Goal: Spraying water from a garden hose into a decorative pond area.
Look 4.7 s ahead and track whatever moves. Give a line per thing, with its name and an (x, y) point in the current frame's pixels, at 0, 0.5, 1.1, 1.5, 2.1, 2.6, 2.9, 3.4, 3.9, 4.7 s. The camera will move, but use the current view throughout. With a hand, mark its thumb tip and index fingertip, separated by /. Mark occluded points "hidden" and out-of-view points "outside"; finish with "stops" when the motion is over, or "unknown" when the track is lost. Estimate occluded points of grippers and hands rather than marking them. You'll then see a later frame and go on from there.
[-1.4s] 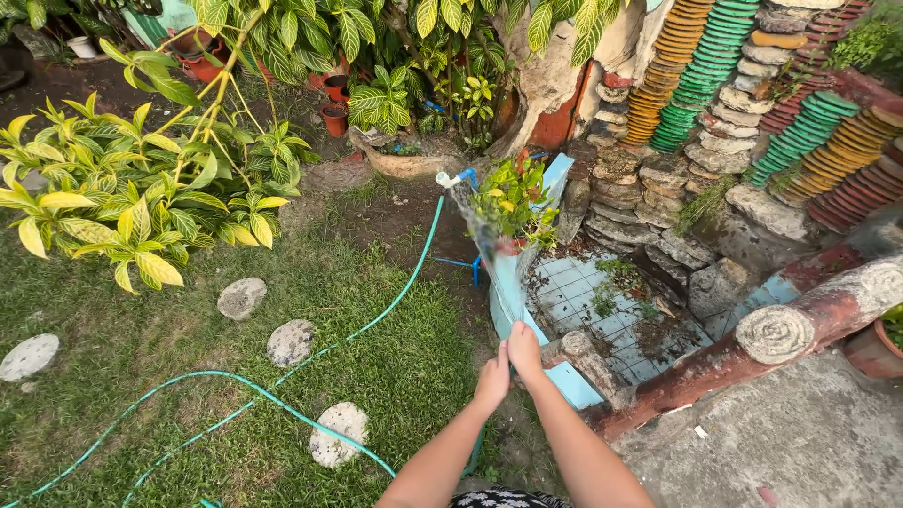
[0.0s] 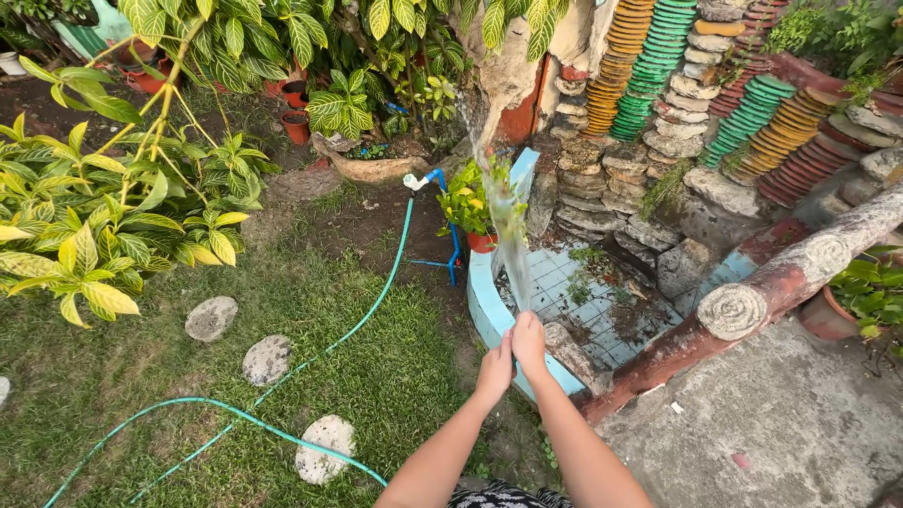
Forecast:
green garden hose: (514, 360) (514, 360) (509, 367) (507, 365) (507, 365) (504, 363) (498, 361) (487, 358) (486, 361) (493, 365)
left hand: (505, 330)/(516, 371) (504, 330)/(518, 369) (501, 342)/(515, 380) (500, 341)/(513, 376) (501, 341)/(512, 379) (495, 339)/(510, 377) (490, 339)/(503, 375) (476, 337)/(495, 370) (470, 337)/(496, 373) (484, 343)/(497, 381)
right hand: (523, 314)/(513, 331) (522, 314)/(512, 331) (519, 324)/(509, 339) (517, 323)/(507, 339) (516, 322)/(507, 338) (511, 321)/(503, 335) (500, 320)/(495, 336) (487, 317)/(482, 331) (480, 319)/(476, 333) (498, 325)/(490, 342)

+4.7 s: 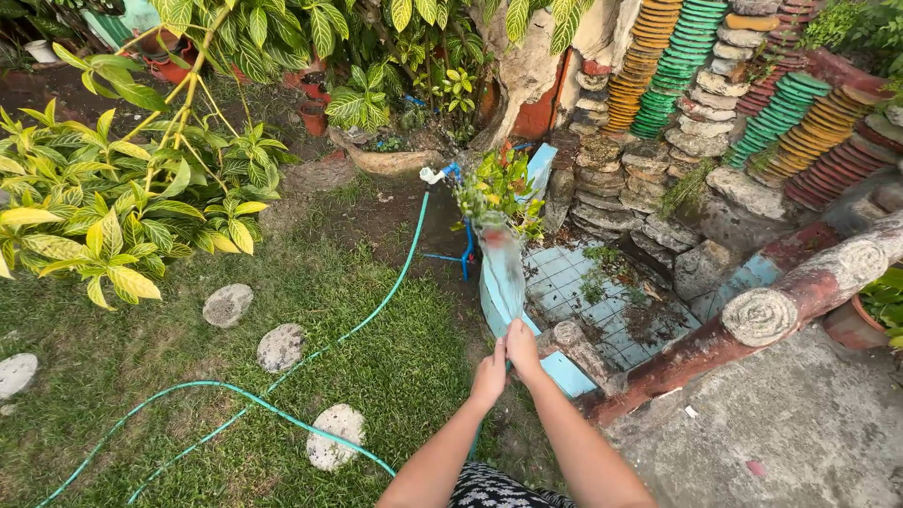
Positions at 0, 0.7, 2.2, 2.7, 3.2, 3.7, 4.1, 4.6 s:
green garden hose: (508, 363) (520, 425) (850, 393) (811, 394) (791, 395) (799, 394) (799, 393) (791, 399)
left hand: (500, 340)/(512, 379) (513, 398)/(521, 438) outside/(881, 404) (851, 350)/(833, 397) (828, 356)/(815, 390) (839, 351)/(810, 406) (843, 351)/(828, 399) (840, 360)/(820, 400)
right hand: (515, 323)/(506, 339) (529, 376)/(522, 394) outside/(874, 352) (886, 355)/(842, 359) (858, 362)/(821, 365) (863, 357)/(826, 359) (869, 360)/(828, 359) (860, 367)/(822, 366)

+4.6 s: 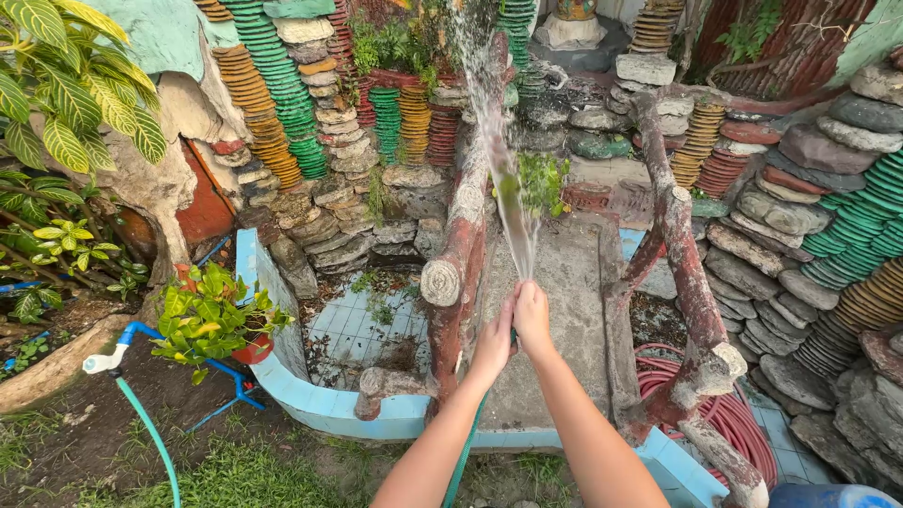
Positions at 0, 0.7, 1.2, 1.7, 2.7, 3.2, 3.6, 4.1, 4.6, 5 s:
green garden hose: (514, 337) (513, 341) (515, 344) (524, 348) (527, 352) (534, 354) (549, 363) (547, 365) (534, 365) (538, 362)
left hand: (510, 298)/(526, 322) (507, 307)/(519, 324) (500, 311)/(526, 337) (506, 314)/(532, 345) (508, 317)/(533, 350) (512, 317)/(540, 351) (528, 316)/(556, 357) (532, 315)/(555, 358) (520, 318)/(541, 358) (521, 309)/(549, 352)
right hand: (524, 287)/(511, 300) (523, 291)/(510, 304) (514, 291)/(504, 306) (518, 294)/(510, 310) (520, 297)/(510, 313) (524, 296)/(517, 313) (540, 291)/(536, 309) (539, 292)/(538, 308) (516, 295)/(517, 310) (528, 288)/(526, 305)

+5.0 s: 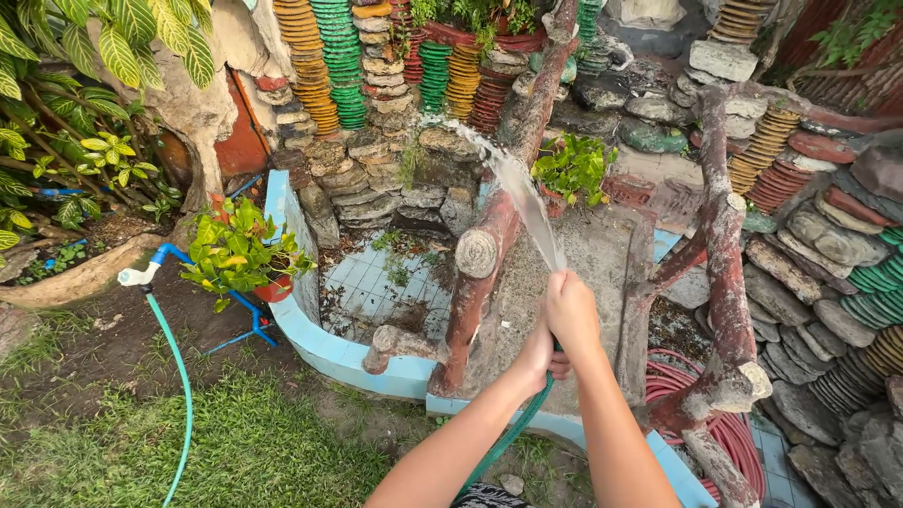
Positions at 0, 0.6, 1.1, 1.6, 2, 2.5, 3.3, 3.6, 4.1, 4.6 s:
green garden hose: (555, 350) (566, 352) (554, 338) (544, 333) (544, 334) (535, 329) (523, 323) (520, 324) (507, 314) (490, 260)
left hand: (545, 295)/(566, 341) (557, 304)/(587, 346) (544, 296)/(560, 337) (541, 292)/(552, 332) (545, 287)/(559, 330) (537, 284)/(549, 328) (521, 291)/(535, 283) (520, 292)/(528, 284) (502, 283)/(517, 310) (486, 237)/(492, 274)
right hand: (558, 274)/(552, 291) (581, 286)/(568, 297) (565, 276)/(553, 289) (560, 278)/(545, 290) (559, 281)/(545, 292) (549, 276)/(536, 289) (540, 274)/(525, 284) (539, 274)/(523, 285) (526, 263)/(510, 273) (507, 218)/(491, 230)

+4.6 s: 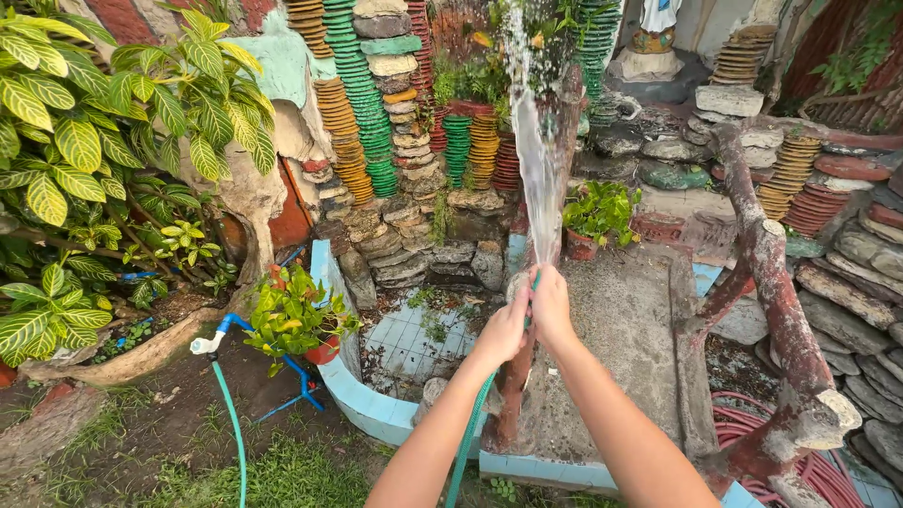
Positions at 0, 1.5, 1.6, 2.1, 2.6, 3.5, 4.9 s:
green garden hose: (531, 308) (571, 333) (578, 337) (617, 358) (634, 378) (603, 354) (549, 264)
left hand: (525, 286)/(534, 321) (562, 311)/(569, 342) (571, 315)/(580, 346) (611, 337)/(615, 363) (631, 358)/(631, 383) (599, 329)/(601, 362) (550, 208)/(570, 243)
right hand: (543, 266)/(528, 279) (581, 292)/(568, 302) (590, 296)/(576, 305) (628, 317)/(615, 328) (646, 338)/(632, 349) (614, 310)/(599, 316) (569, 191)/(558, 205)

